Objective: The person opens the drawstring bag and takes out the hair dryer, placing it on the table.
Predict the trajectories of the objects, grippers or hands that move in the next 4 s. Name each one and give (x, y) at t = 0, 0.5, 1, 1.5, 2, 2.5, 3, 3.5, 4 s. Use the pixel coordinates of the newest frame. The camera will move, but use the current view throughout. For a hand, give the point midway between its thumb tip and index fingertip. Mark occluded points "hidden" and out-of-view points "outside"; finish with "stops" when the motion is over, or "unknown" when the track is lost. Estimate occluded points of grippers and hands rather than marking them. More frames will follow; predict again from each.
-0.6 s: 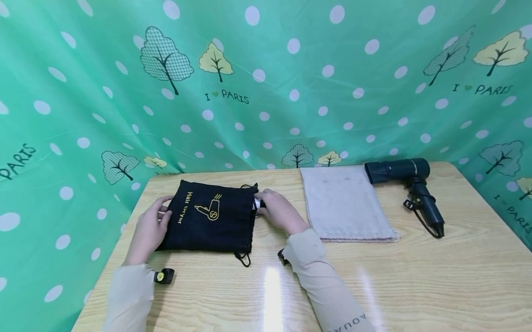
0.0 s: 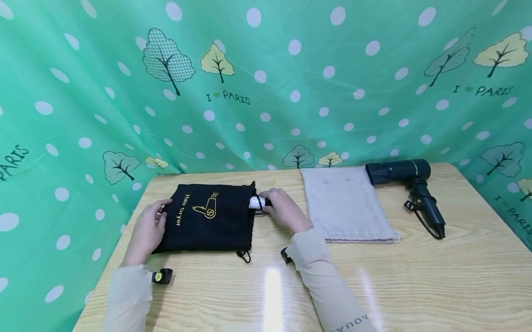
black drawstring bag: (206, 218) (205, 219) (208, 218) (207, 220) (204, 220) (202, 220) (200, 220) stops
left hand: (161, 207) (160, 207) (162, 204) (163, 206) (156, 208) (151, 207) (154, 215) (152, 218) (152, 223)
right hand: (257, 203) (268, 199) (266, 193) (263, 199) stops

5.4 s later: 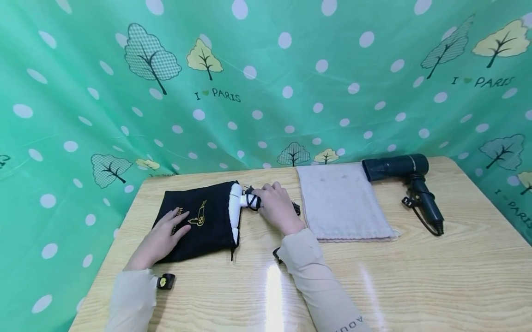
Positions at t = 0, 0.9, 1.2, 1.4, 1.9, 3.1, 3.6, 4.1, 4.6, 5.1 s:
black drawstring bag: (194, 221) (194, 222) (194, 222) (194, 222) (191, 223) (185, 225) (180, 228) (175, 228) (172, 229) (171, 229)
white hair dryer: (244, 201) (247, 202) (248, 201) (248, 201) (253, 195) (254, 192) (256, 190) stops
left hand: (184, 219) (179, 224) (178, 225) (177, 225) (172, 226) (185, 231) (180, 234) (177, 232) (197, 223) (195, 232)
right hand: (253, 201) (258, 202) (260, 203) (261, 202) (270, 197) stops

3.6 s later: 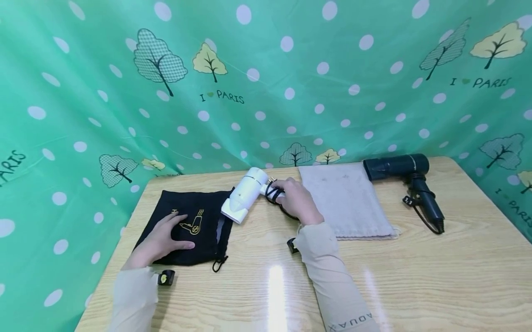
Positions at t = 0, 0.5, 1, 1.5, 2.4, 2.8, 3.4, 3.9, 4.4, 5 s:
black drawstring bag: (185, 226) (180, 226) (178, 227) (176, 227) (174, 230) (176, 232) (177, 231) (180, 229) (186, 224) (194, 219)
white hair dryer: (258, 189) (259, 188) (259, 188) (261, 187) (264, 184) (267, 184) (269, 184) (272, 183) stops
left hand: (185, 232) (182, 230) (202, 221) (199, 230) (192, 237) (197, 239) (210, 231) (213, 232) (216, 234) (217, 238)

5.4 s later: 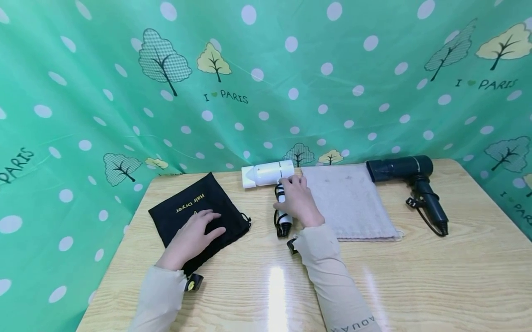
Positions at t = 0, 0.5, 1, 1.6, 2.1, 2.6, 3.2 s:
black drawstring bag: (198, 219) (198, 218) (205, 216) (206, 216) (211, 213) stops

